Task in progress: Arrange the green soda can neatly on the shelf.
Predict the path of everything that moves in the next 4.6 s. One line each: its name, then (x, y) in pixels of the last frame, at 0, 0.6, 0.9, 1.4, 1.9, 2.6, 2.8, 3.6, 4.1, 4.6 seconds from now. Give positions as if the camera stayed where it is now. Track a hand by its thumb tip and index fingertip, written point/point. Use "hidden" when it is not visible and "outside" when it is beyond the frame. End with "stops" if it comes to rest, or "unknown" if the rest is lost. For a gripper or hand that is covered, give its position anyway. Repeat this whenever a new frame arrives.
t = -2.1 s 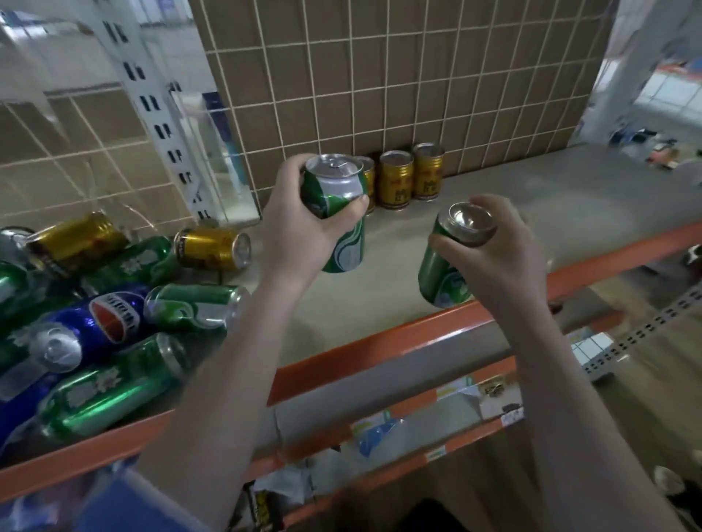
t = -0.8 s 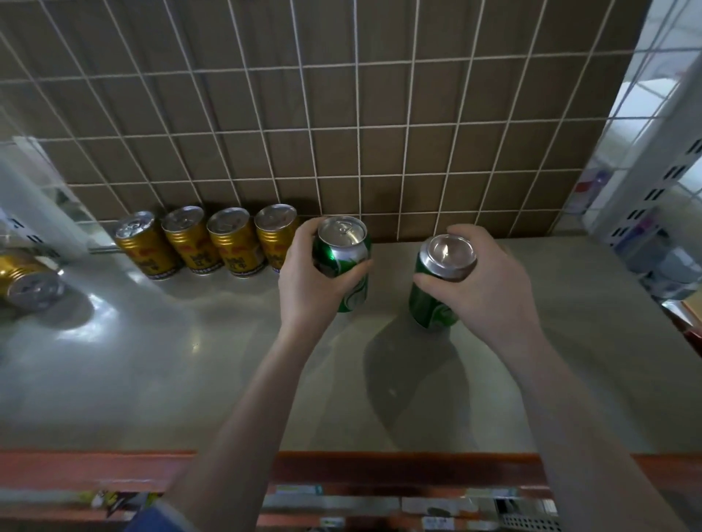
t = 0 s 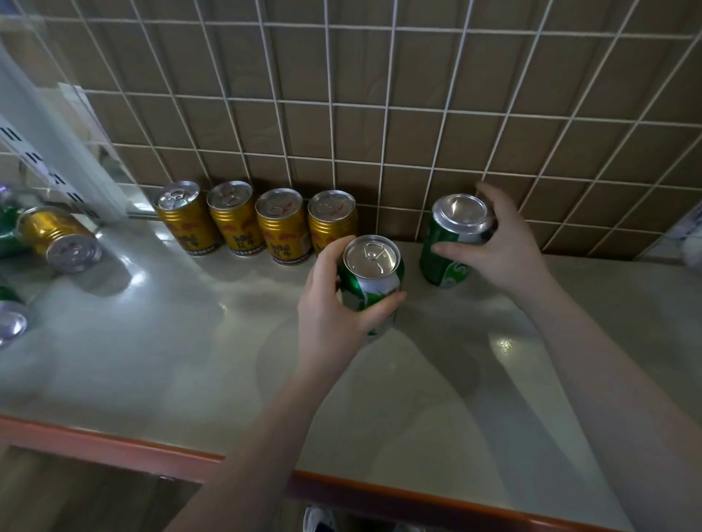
green soda can: (371, 283) (369, 285) (371, 285) (370, 287) (370, 287) (371, 288) (367, 292) (422, 257) (438, 238) (436, 234)
green soda can: (454, 241) (461, 229) (448, 245) (441, 251) (405, 222) (383, 213) (382, 235) stops
left hand: (404, 294)/(357, 240) (399, 296)/(355, 240) (399, 297)/(356, 242) (394, 305)/(354, 245) (395, 304)/(351, 245) (400, 311)/(357, 237) (391, 301)/(367, 218) (441, 261)/(455, 210) (487, 230)/(455, 188) (463, 235)/(471, 192)
right hand: (432, 249)/(474, 184) (469, 257)/(472, 198) (454, 258)/(436, 199) (428, 251)/(431, 217) (404, 220)/(385, 182) (380, 219)/(374, 170) (433, 221)/(440, 197) (484, 321)/(493, 301) (491, 324)/(491, 322) (481, 329)/(491, 314)

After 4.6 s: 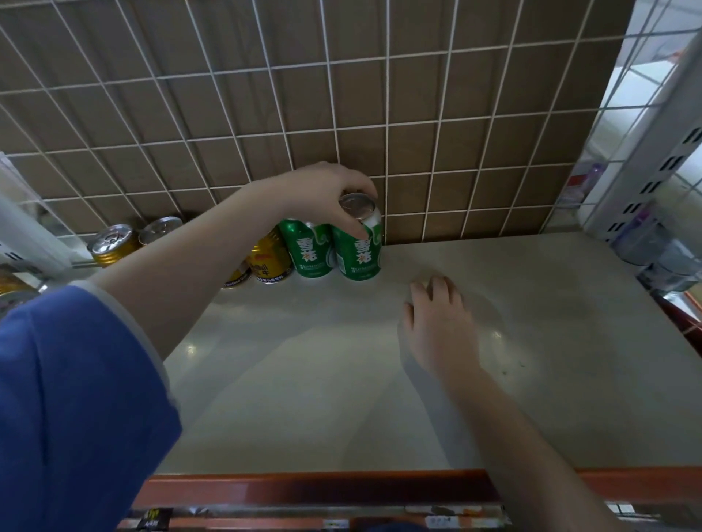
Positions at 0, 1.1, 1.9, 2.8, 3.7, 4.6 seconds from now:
left hand: (370, 234)/(375, 195) (360, 227)/(366, 186) (91, 416)/(46, 384) outside outside outside
right hand: (413, 317)/(421, 301) (411, 326)/(425, 310) (257, 400)/(271, 366) outside outside outside

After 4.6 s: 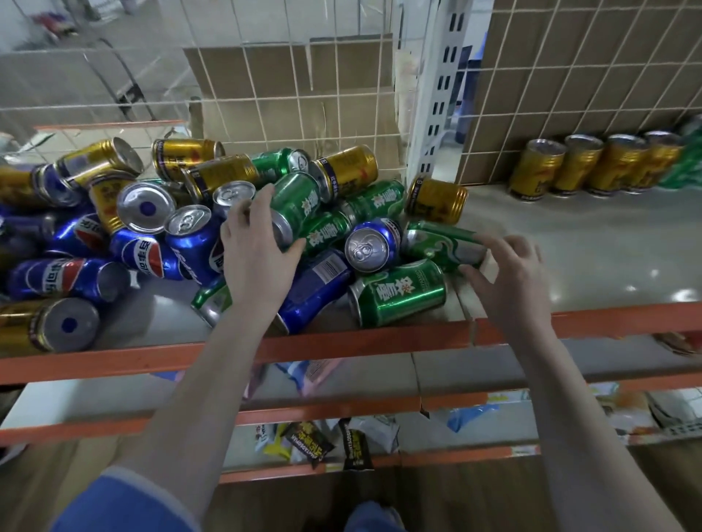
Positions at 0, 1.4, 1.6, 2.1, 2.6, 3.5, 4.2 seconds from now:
green soda can: (292, 206) (317, 166) (331, 155) (440, 159) (617, 187) outside outside
green soda can: (444, 246) (461, 230) (468, 226) (556, 238) outside outside outside
left hand: (301, 238)/(268, 186) (337, 167)/(304, 114) (346, 149)/(317, 93) (481, 141)/(462, 81) (676, 170)/(649, 130) outside outside
right hand: (467, 268)/(478, 235) (456, 226)/(472, 180) (464, 219)/(481, 171) (560, 213)/(578, 171) outside outside outside

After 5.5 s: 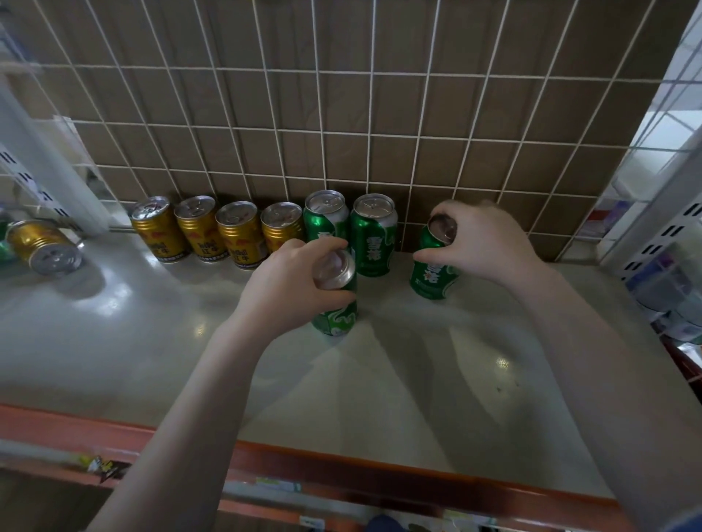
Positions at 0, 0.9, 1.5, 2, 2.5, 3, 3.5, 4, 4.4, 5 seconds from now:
green soda can: (333, 292) (337, 286) (332, 288) (340, 290) (366, 297) (407, 301) (503, 252) (529, 243) (532, 248) (504, 250)
green soda can: (438, 259) (418, 239) stops
left hand: (357, 290)/(348, 229) (357, 291)/(351, 232) (347, 308)/(318, 238) (357, 344)/(335, 291) (356, 330)/(341, 281) (405, 315)/(405, 246) (481, 264)/(488, 201) (487, 257)/(522, 213) (484, 259)/(522, 229) (499, 250)/(510, 226)
right hand: (411, 251)/(429, 215) (393, 232)/(406, 197) (458, 301)/(474, 285) (464, 332)/(477, 319) (464, 331)/(476, 320) (464, 331)/(470, 304) (475, 345)/(480, 332) (478, 343)/(478, 333) (481, 337)/(481, 328) (482, 336)/(482, 328)

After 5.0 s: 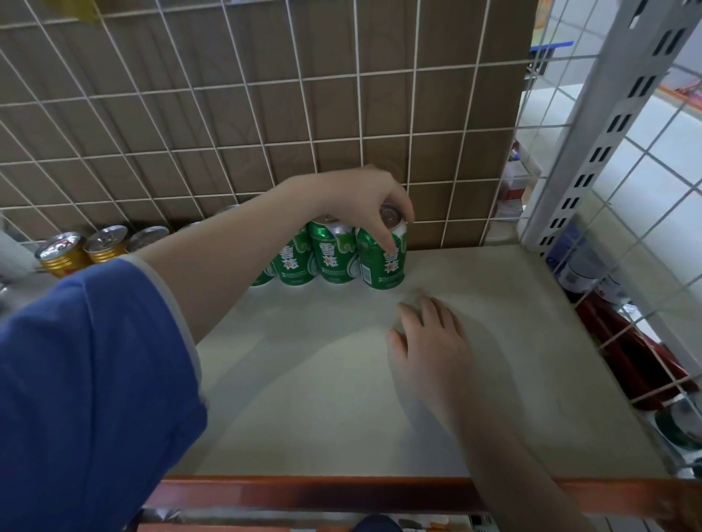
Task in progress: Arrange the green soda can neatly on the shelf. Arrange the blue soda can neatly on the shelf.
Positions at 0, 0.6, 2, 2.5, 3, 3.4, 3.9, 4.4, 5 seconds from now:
left hand: (401, 245)/(415, 219) (401, 235)/(416, 208) outside outside outside outside outside outside outside
right hand: (403, 331)/(408, 322) (403, 333)/(406, 327) (85, 429)/(115, 378) outside outside outside outside outside outside

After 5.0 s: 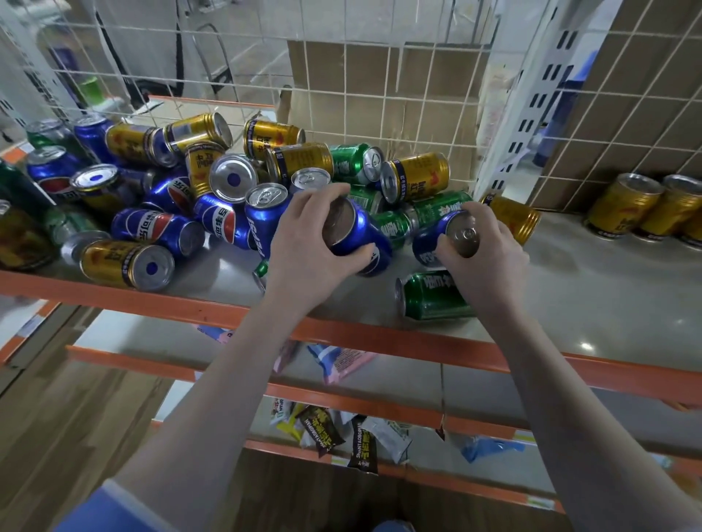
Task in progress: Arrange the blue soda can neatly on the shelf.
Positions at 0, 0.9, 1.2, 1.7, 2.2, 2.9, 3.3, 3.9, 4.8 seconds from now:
blue Pepsi can: (358, 235) (395, 209) (474, 207) (656, 234) outside outside outside outside outside
blue Pepsi can: (448, 237) (553, 245) (615, 259) outside outside outside outside outside outside
left hand: (369, 246)/(345, 189) (422, 197)/(406, 137) (513, 196)/(494, 127) outside/(694, 157) outside outside outside outside outside
right hand: (443, 236)/(460, 205) (580, 216)/(597, 202) (652, 228)/(662, 214) outside outside outside outside outside outside

